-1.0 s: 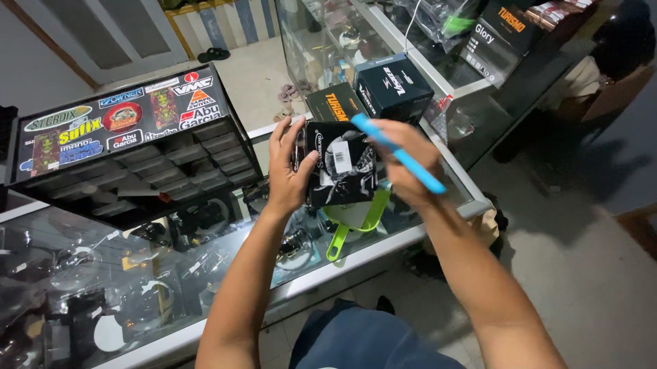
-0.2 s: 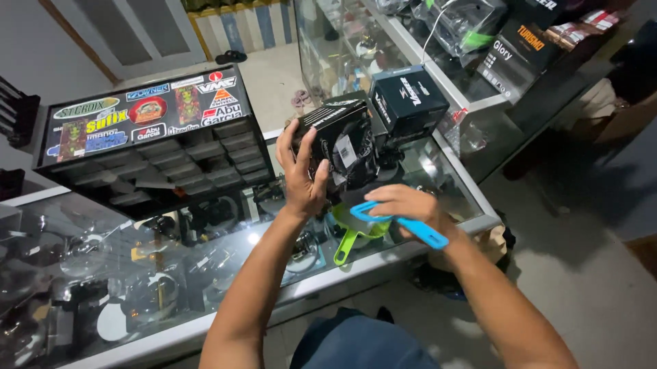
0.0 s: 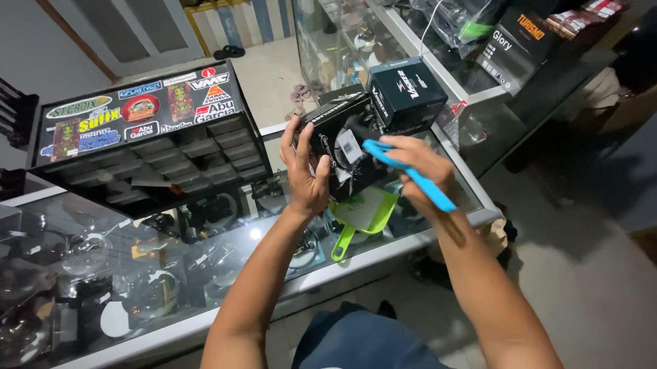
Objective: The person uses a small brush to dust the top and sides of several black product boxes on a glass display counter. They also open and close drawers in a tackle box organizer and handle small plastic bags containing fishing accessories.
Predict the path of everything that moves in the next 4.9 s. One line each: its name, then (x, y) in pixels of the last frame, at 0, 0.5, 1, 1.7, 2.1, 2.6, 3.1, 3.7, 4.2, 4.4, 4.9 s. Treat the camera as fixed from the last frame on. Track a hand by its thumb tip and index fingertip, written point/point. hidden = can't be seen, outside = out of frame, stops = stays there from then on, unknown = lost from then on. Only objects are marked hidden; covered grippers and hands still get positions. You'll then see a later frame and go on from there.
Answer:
black reel box with white graphic and label: (344, 149) (337, 145) (334, 143) (322, 145) (324, 110) (345, 98) (349, 96) (360, 91) (354, 91) (358, 87) (358, 87)
small blue hand brush: (398, 166) (369, 230) (395, 211) (418, 188) (439, 179) (437, 180) (431, 176) (435, 177) (432, 178) (437, 178) (513, 156)
left hand: (326, 157)/(311, 126) (297, 146)/(284, 119) (294, 145)/(279, 116) (285, 139)/(271, 108) (285, 105)/(274, 79) (310, 81)/(298, 60) (322, 81)/(305, 77) (332, 87)/(308, 85) (365, 134)/(315, 90) (363, 124)/(308, 84) (437, 107)/(420, 57)
right hand: (397, 179)/(383, 159) (381, 254)/(350, 226) (395, 239)/(376, 207) (398, 185)/(396, 184) (427, 174)/(426, 169) (428, 173)/(429, 169) (428, 172)/(428, 166) (428, 173)/(429, 166) (427, 175)/(426, 169) (433, 173)/(432, 166) (506, 149)/(508, 142)

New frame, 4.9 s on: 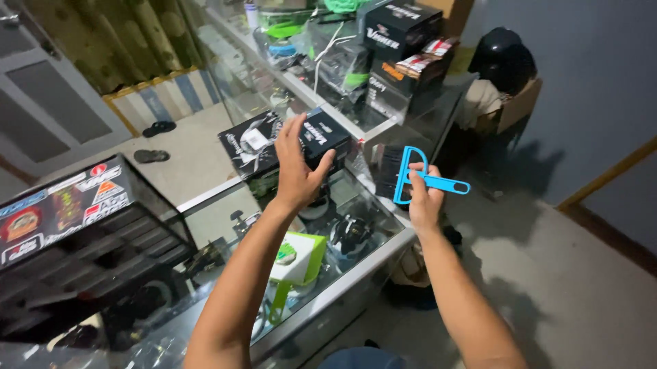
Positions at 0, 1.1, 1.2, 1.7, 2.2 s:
small blue hand brush: (416, 177) (483, 144) (480, 147) (387, 179) (339, 225)
bunch of red, white and brown sachets: (426, 57) (432, 55) (423, 62) (313, 175) (241, 227)
left hand: (333, 154)/(304, 116) (418, 66)/(414, 69) (409, 71)/(408, 73) (294, 160)/(293, 167) (240, 210)/(237, 210)
right hand: (409, 173)/(408, 167) (476, 137)/(476, 132) (473, 138)/(472, 133) (390, 174)/(388, 167) (333, 221)/(332, 214)

